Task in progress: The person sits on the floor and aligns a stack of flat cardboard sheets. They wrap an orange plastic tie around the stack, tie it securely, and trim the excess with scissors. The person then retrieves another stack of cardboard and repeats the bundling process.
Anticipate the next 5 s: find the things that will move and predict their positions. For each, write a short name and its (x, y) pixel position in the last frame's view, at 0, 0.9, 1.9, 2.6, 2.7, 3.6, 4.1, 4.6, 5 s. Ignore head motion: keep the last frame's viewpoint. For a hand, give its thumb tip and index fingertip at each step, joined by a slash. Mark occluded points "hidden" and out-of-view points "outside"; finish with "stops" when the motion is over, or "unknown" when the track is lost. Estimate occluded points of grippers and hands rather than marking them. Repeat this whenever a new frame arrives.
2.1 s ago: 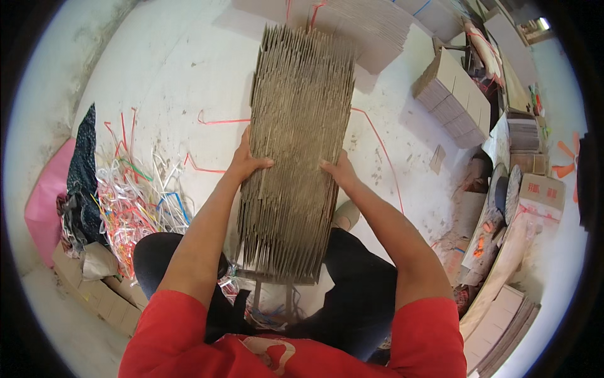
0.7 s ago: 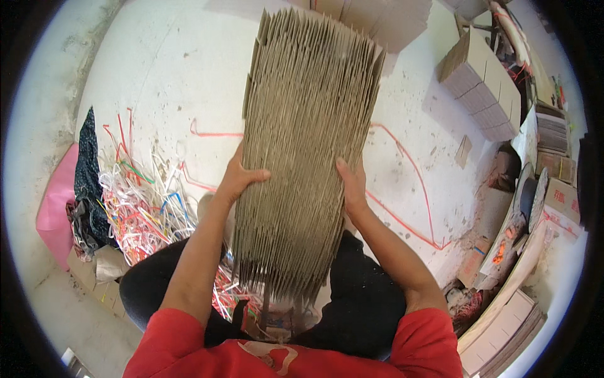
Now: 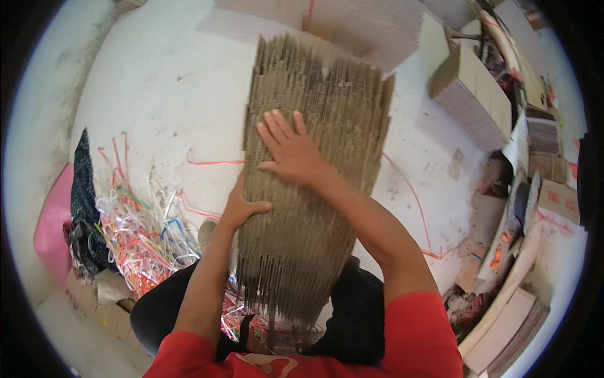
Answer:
right hand: (261, 164)/(262, 123) (387, 93)/(391, 78) (379, 84)/(382, 77) (364, 79)/(371, 74) (360, 81)/(367, 77) (357, 77)/(361, 71) (332, 70)/(353, 73) (340, 74)/(314, 59) (336, 74)/(314, 62)

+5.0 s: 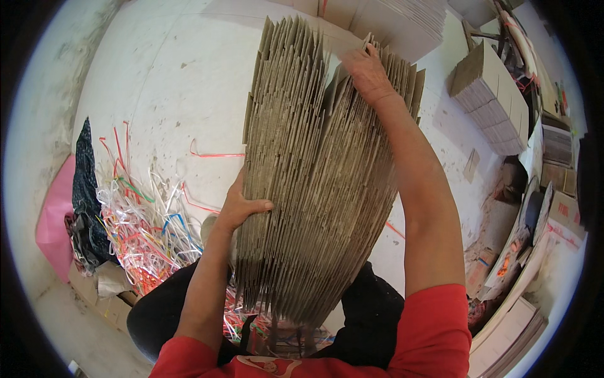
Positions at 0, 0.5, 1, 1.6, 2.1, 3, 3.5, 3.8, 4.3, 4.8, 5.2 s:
stack of flat cardboard sheets: (319, 170) (323, 172) (324, 171) (323, 172) (321, 170) (316, 170) (310, 164) (307, 166) (310, 166) (331, 166) (325, 172)
orange plastic tie: (225, 155) (225, 155) (225, 155) (225, 155) (225, 155) (225, 155) (234, 140) (236, 137) (235, 130) (265, 160) (299, 169)
left hand: (271, 206)/(256, 165) (273, 208)/(254, 164) (276, 207)/(255, 159) (263, 192)/(252, 160) (248, 180)/(250, 163) (231, 163)/(228, 171) (236, 133)/(236, 137) (234, 114)/(238, 109) (237, 106)/(240, 106) (343, 192)/(347, 183) (358, 217)/(361, 209)
right hand: (357, 64)/(334, 49) (348, 54)/(323, 42) (337, 56)/(305, 40) (338, 55)/(334, 55) (341, 54)/(335, 54) (262, 216)/(264, 188) (266, 210)/(264, 183) (264, 210)/(264, 184) (266, 209)/(263, 185) (267, 207)/(261, 184) (363, 223)/(370, 204)

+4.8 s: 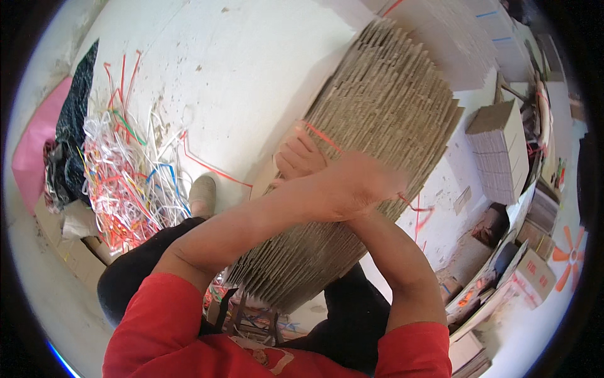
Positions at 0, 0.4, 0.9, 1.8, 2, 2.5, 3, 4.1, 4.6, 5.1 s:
orange plastic tie: (326, 140) (396, 174) (442, 207) (380, 174) (382, 177) (376, 170) (454, 217) (423, 193) (423, 198) (431, 198)
left hand: (381, 194)/(385, 187) (383, 221)/(388, 214) (383, 212)/(391, 212) (383, 198)/(394, 199) (383, 198)/(394, 201) (385, 199)/(395, 200) (384, 199)/(395, 200) (402, 187)/(402, 184) (399, 190)/(393, 194) (379, 190)/(378, 189)
right hand: (284, 183)/(284, 158) (375, 225)/(386, 210) (375, 210)/(384, 197) (390, 167)/(392, 164) (387, 172)/(387, 170) (373, 205)/(370, 205) (402, 222)/(397, 226) (390, 211)/(390, 190) (395, 208)/(399, 189) (397, 208)/(395, 205)

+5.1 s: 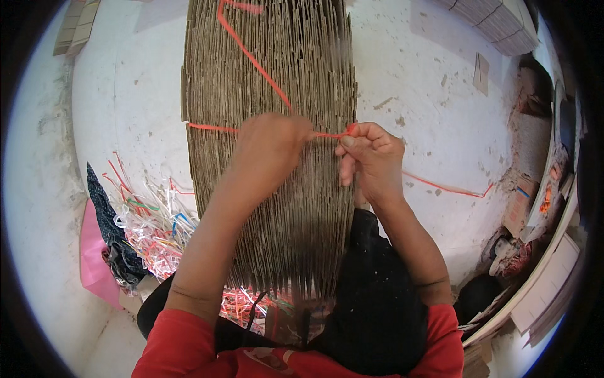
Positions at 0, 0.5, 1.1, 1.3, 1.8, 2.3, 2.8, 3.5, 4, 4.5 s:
orange plastic tie: (226, 129) (230, 121) (305, 122) (306, 122) (300, 122) (292, 122) (294, 122) (288, 115) (289, 124) (295, 125)
left hand: (302, 134)/(302, 133) (307, 104)/(305, 132) (290, 101)/(275, 113) (290, 101)/(274, 113) (283, 98)/(272, 114) (259, 83)/(253, 107) (254, 74)/(250, 98) (291, 151)/(318, 114) (254, 132)/(251, 117) (255, 138)/(259, 118)
right hand: (348, 138)/(345, 135) (367, 107)/(364, 107) (348, 120)/(346, 124) (347, 129)/(352, 132) (335, 93)/(346, 120) (336, 97)/(352, 121) (343, 96)/(351, 117) (337, 89)/(344, 110) (341, 92)/(350, 114) (343, 92)/(350, 113)

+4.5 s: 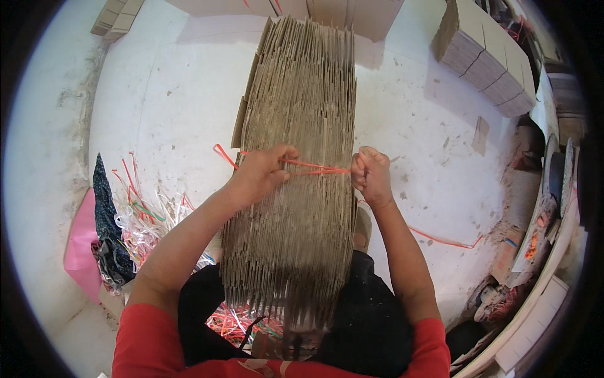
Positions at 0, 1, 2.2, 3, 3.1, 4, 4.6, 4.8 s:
stack of flat cardboard sheets: (296, 170) (296, 170) (296, 170) (296, 170) (296, 170) (296, 170) (267, 200) (262, 201)
orange plastic tie: (316, 170) (319, 164) (324, 165) (275, 156) (275, 156) (293, 149) stops
orange plastic tie: (436, 238) (436, 238) (436, 238) (436, 238) (436, 238) (436, 238) (241, 216) (241, 214)
left hand: (284, 176)/(290, 160) (293, 158)/(299, 150) (367, 101)/(372, 86) (345, 163)/(349, 159) (345, 163)/(348, 160) (217, 222)/(219, 220) (237, 213)/(239, 224) (236, 209)/(238, 216)
right hand: (362, 149)/(365, 167) (362, 148)/(365, 166) (361, 164)/(356, 159) (353, 165)/(356, 159) (354, 166)/(356, 160) (396, 185)/(408, 163) (257, 268)/(246, 244) (256, 267)/(248, 247)

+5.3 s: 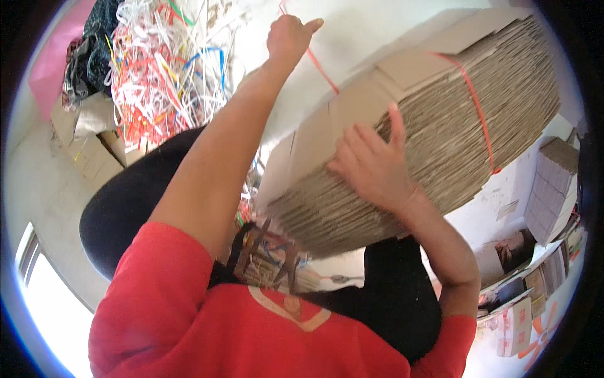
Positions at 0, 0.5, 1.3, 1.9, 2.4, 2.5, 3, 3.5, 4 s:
stack of flat cardboard sheets: (415, 132) (421, 130) (429, 128) (464, 123) stops
orange plastic tie: (316, 61) (326, 72) (345, 49) (351, 111) (349, 79) (353, 74) (419, 146) (429, 136) (371, 68)
left hand: (324, 31)/(307, 43) (325, 66)/(317, 75) (345, 34)/(347, 36) (418, 206)/(443, 194) (460, 200)/(474, 198) (465, 189)/(474, 187) (459, 177)/(472, 179) (449, 172)/(463, 173) (451, 179)/(463, 183)
right hand: (340, 164)/(347, 148) (342, 165)/(352, 144) (344, 152)/(353, 138) (445, 221)/(455, 210) (450, 173)/(468, 149) (454, 175)/(466, 154) (417, 159)/(422, 156) (430, 151)/(434, 148) (474, 208)/(465, 212)

